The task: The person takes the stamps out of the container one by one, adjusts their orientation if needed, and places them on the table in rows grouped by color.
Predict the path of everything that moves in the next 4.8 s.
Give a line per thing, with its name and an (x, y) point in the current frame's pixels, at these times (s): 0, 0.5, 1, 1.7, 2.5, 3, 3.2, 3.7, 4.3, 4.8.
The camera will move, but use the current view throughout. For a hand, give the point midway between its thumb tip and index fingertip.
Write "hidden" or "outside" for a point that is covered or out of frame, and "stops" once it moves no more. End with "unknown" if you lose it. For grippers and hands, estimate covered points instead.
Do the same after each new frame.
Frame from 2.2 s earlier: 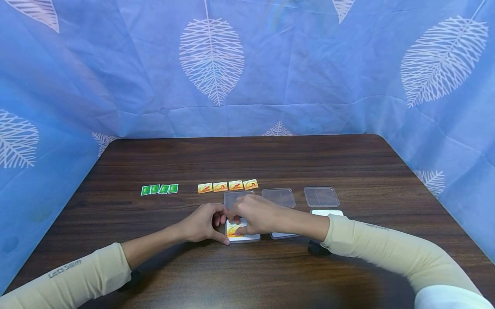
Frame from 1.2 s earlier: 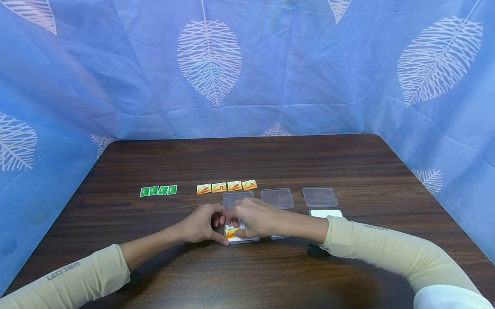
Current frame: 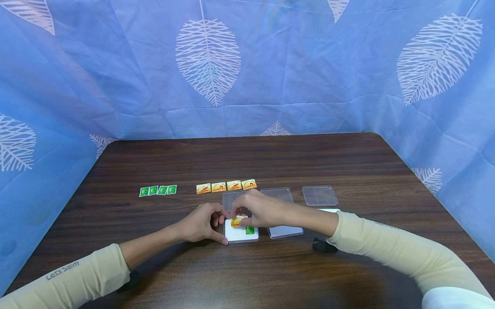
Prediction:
orange and yellow stamp: (239, 221) (243, 214) (244, 210) (255, 197) (261, 181) stops
right hand: (242, 224) (246, 216) (250, 210) (259, 199) (266, 182) (267, 179) (267, 180) (268, 181) (268, 181) (265, 200)

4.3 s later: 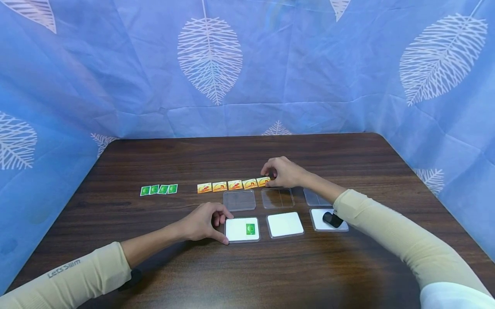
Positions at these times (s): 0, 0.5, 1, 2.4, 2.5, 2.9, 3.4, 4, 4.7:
left hand: (236, 232) (237, 232) (236, 232) (237, 232) (237, 232) (241, 226) (253, 227) stops
right hand: (270, 181) (266, 200) (262, 227) (260, 231) stops

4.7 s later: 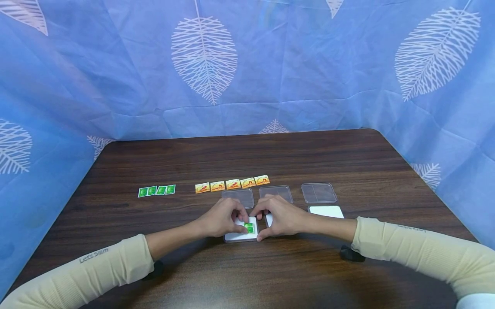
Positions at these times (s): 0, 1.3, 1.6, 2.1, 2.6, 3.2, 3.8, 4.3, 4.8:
green stamp: (248, 227) (227, 209) (212, 202) (190, 192) (174, 189) (151, 189) (140, 189) (133, 191) (132, 193)
left hand: (251, 229) (231, 211) (216, 200) (192, 192) (177, 189) (154, 188) (144, 189) (137, 191) (136, 193)

